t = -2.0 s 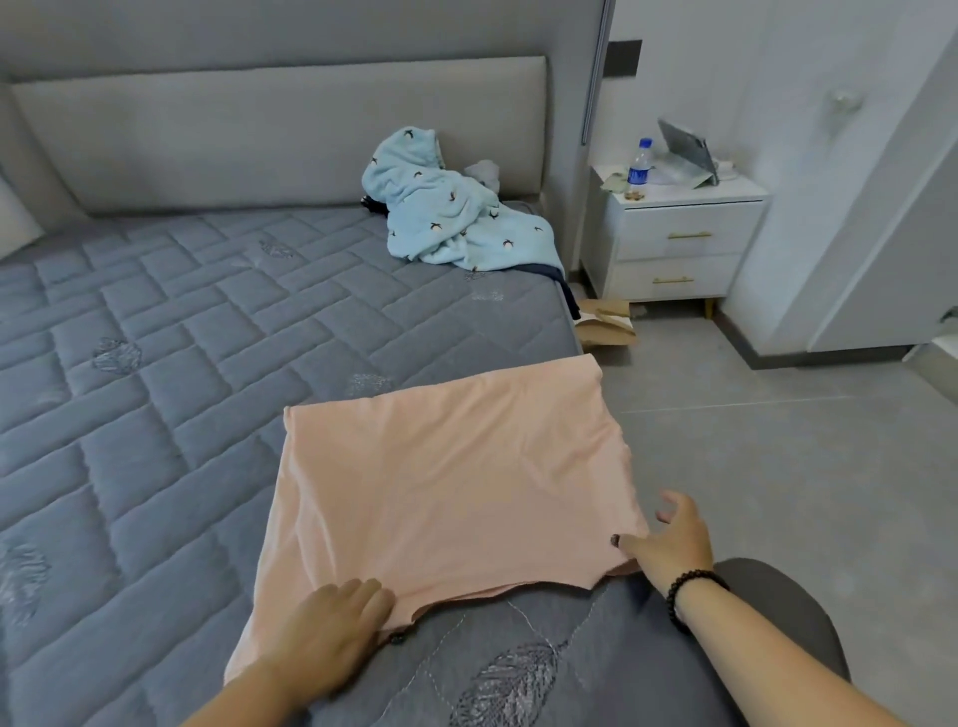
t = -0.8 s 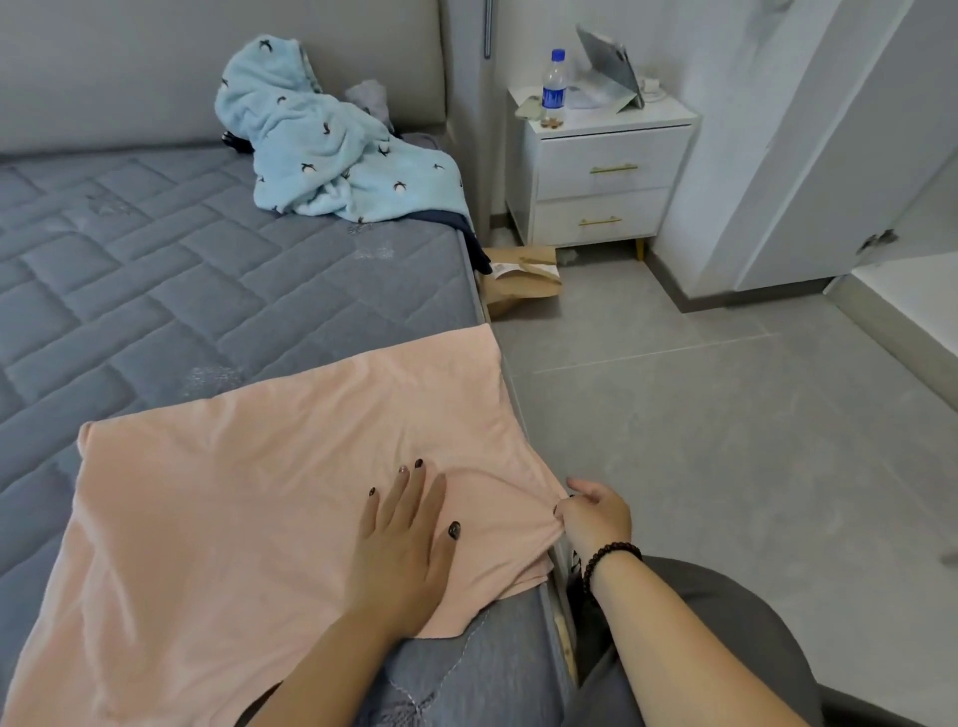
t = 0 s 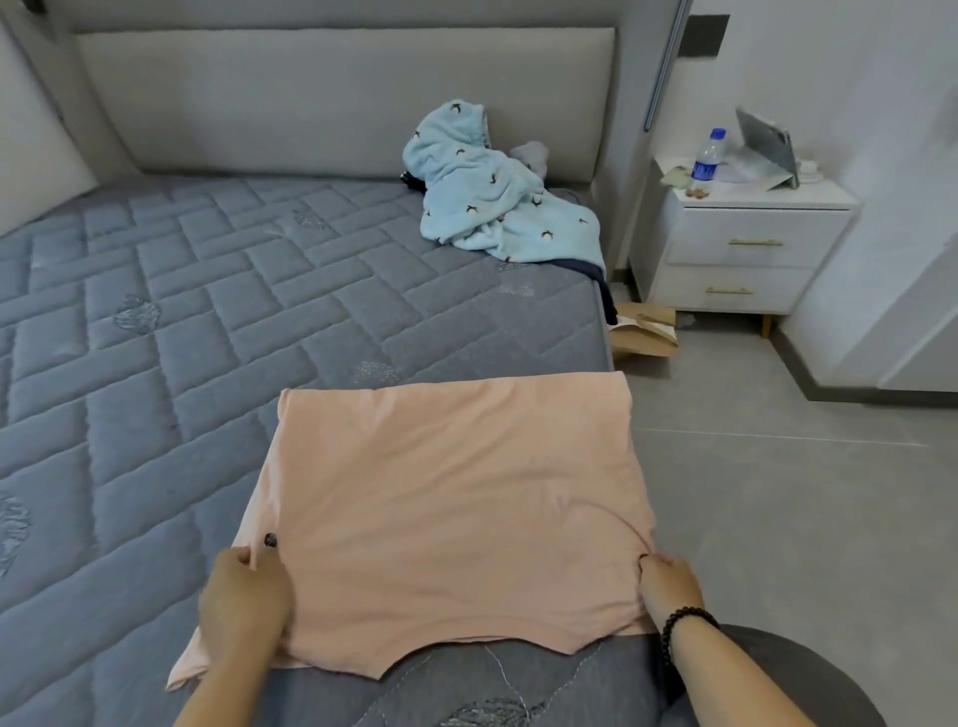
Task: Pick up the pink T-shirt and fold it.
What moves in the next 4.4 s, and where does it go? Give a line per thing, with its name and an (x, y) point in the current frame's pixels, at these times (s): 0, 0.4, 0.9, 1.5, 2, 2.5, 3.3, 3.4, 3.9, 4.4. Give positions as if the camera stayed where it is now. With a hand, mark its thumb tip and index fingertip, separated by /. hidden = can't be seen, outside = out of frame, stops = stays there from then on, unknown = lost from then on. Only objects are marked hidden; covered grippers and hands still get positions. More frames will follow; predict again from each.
pink T-shirt: (452, 517) (455, 513) (446, 491) (474, 445) (565, 509) (449, 519) (419, 533) (397, 535) (397, 535) (403, 541)
left hand: (260, 544)/(261, 568) (408, 527)/(389, 500) (592, 425)/(586, 428) (627, 416)/(606, 399) (634, 364)/(632, 362) (426, 366)/(430, 374) (302, 500)/(302, 524) (284, 512)/(287, 530) (294, 642)/(289, 632) (293, 652)/(295, 655)
right hand: (645, 567)/(638, 571) (647, 560)/(644, 573) (645, 552)/(648, 557) (669, 546)/(662, 523) (750, 513)/(763, 499) (531, 509)/(525, 499) (344, 647)/(307, 640) (419, 594)/(405, 578) (509, 625)/(516, 628) (538, 639)/(569, 654)

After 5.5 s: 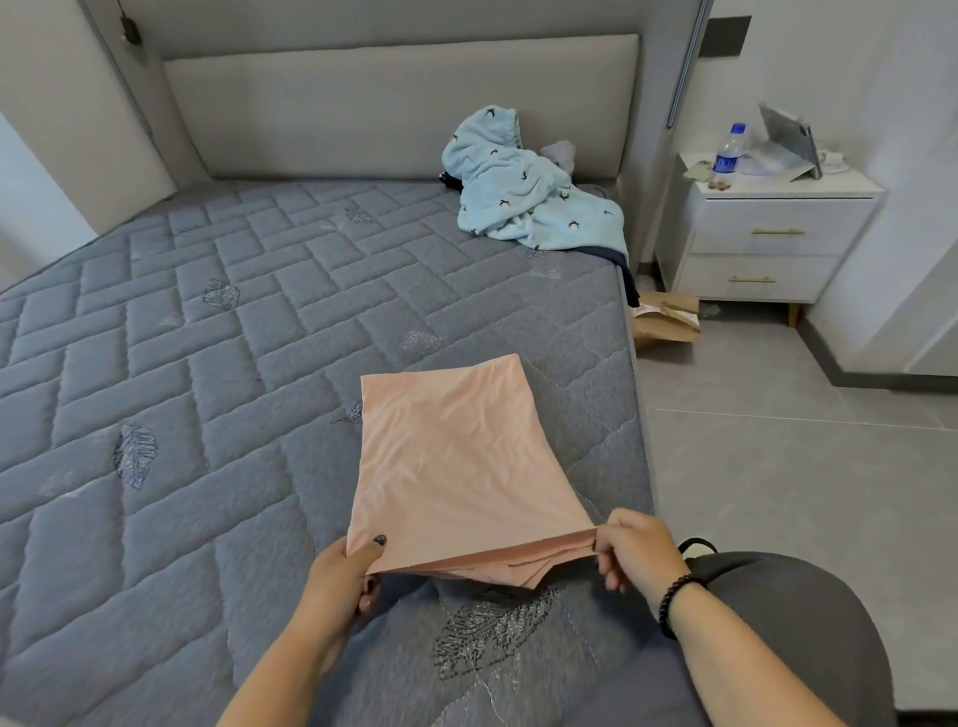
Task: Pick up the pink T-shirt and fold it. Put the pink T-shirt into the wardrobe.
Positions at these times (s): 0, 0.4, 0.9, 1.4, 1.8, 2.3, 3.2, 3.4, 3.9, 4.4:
pink T-shirt: (457, 472) (475, 501) (475, 431) (469, 439) (488, 456) (570, 442) (874, 437) (923, 433) outside outside
left hand: (382, 542)/(379, 559) (396, 546)/(381, 558) (398, 400)/(399, 392) (425, 435)/(400, 441) (444, 449)/(430, 460) (506, 427)/(506, 427) (807, 389)/(798, 384) (857, 384)/(838, 382) outside outside
right hand: (602, 548)/(607, 551) (639, 574)/(654, 558) (541, 360)/(533, 361) (532, 431)/(555, 420) (552, 459)/(567, 448) (664, 462)/(634, 439) (947, 462)/(926, 445) outside outside outside

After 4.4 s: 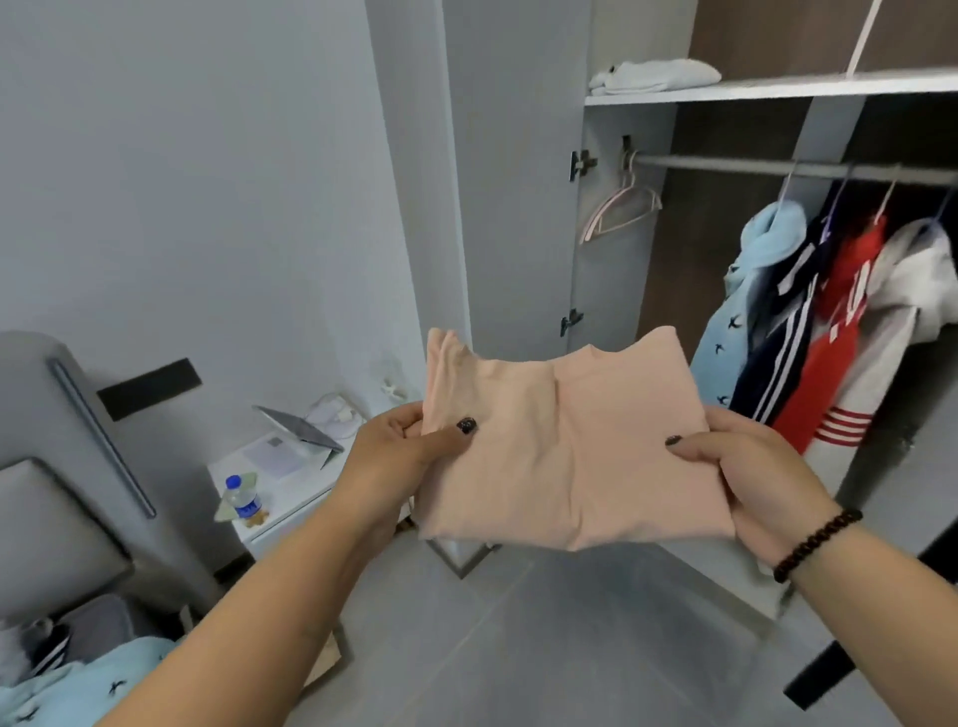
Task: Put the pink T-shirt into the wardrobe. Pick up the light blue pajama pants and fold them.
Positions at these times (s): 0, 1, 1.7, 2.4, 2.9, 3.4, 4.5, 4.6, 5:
pink T-shirt: (566, 445) (664, 102) (661, 21) (656, 66) (664, 68) (662, 68) (655, 53) stops
left hand: (471, 435)/(469, 419) (586, 92)/(582, 107) (608, 28)/(607, 34) (637, 59)/(628, 74) (666, 47)/(650, 64) (657, 65)/(640, 76) (528, 130)/(521, 118) (514, 142)/(506, 129) (454, 215)/(438, 204)
right hand: (670, 451)/(650, 415) (736, 83)/(736, 53) outside (698, 44)/(692, 49) (685, 43)/(683, 34) (650, 62)/(652, 75) (576, 104)/(576, 75) (562, 113)/(563, 81) (504, 191)/(492, 162)

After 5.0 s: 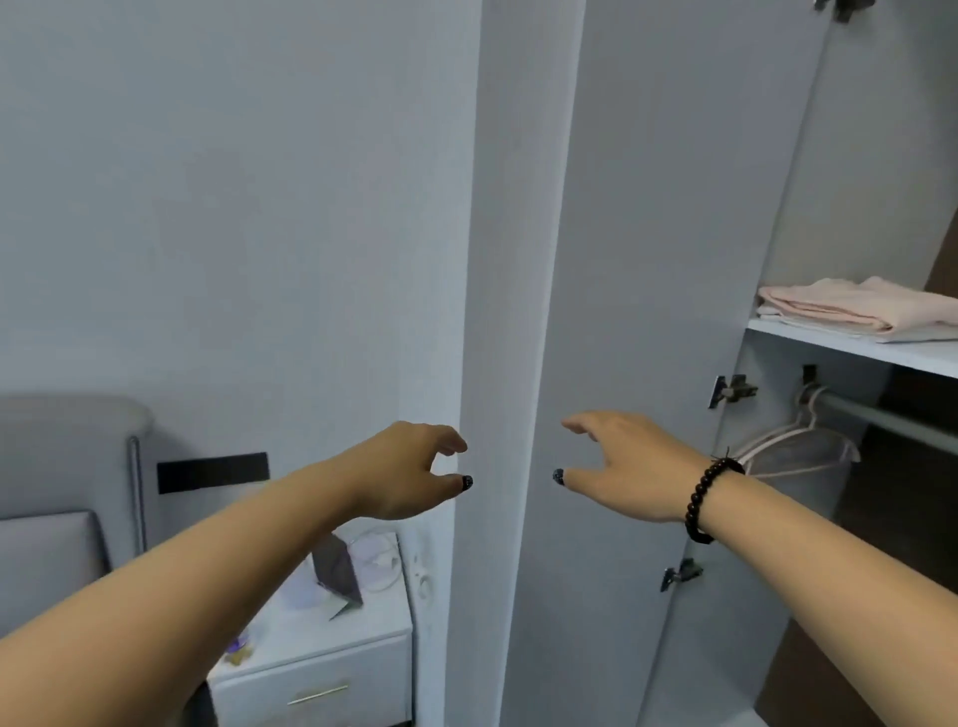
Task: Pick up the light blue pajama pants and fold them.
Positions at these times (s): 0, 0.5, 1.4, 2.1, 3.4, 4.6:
left hand: (471, 475)/(469, 442) (231, 689)/(253, 633) outside outside outside outside
right hand: (550, 466)/(556, 411) (333, 651)/(356, 570) outside outside outside (146, 593)/(194, 577)

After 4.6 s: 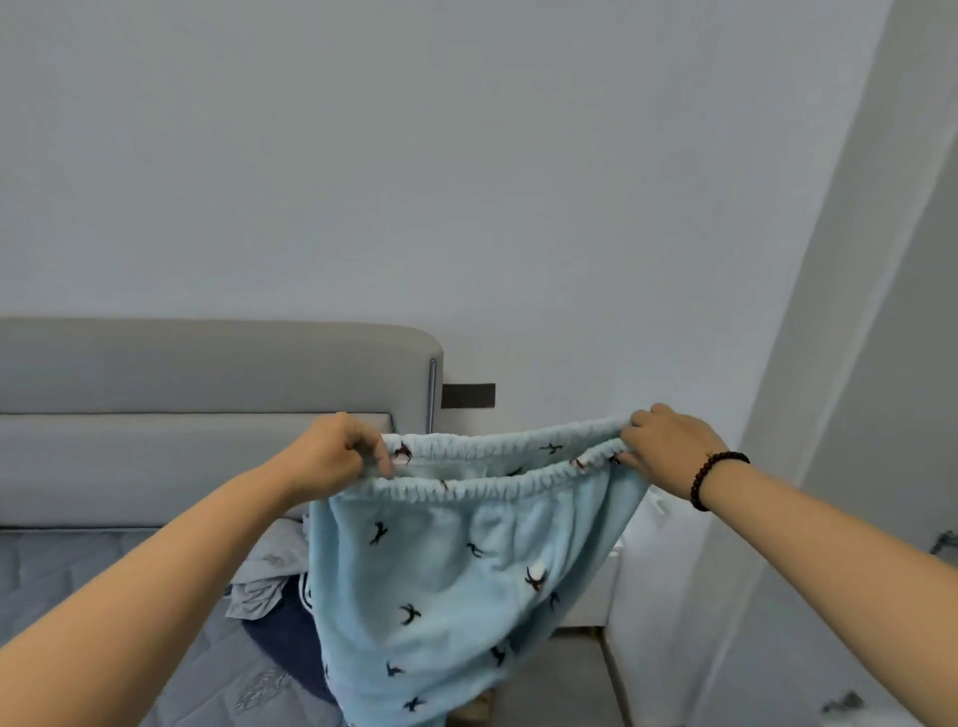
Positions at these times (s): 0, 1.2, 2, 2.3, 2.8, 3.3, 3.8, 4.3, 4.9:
light blue pajama pants: (457, 577) outside outside outside outside outside outside outside (528, 632)
left hand: (346, 464)/(384, 479) (706, 471)/(662, 477) (711, 500)/(680, 490) (599, 531)/(640, 532) (861, 578)/(929, 581) (885, 587)/(920, 576) (903, 616)/(854, 588) (853, 543)/(754, 484) (367, 471)/(396, 386)
right hand: (613, 444)/(626, 441) outside (866, 559)/(828, 520) outside (932, 537)/(924, 546) outside outside outside (627, 382)/(567, 373)

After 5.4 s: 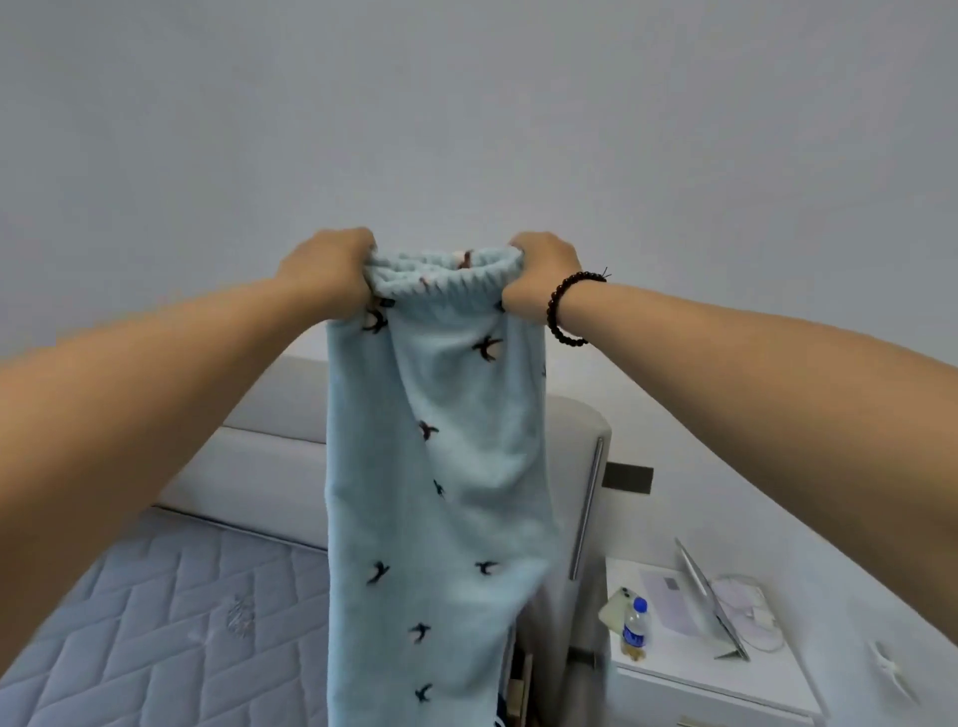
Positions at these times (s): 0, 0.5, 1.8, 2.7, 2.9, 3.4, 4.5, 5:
light blue pajama pants: (431, 502) (389, 329) outside outside outside outside outside outside
left hand: (353, 292)/(367, 268) (292, 132)/(246, 89) outside outside outside outside outside outside
right hand: (519, 289)/(507, 280) (518, 118)/(507, 89) outside outside outside outside outside outside

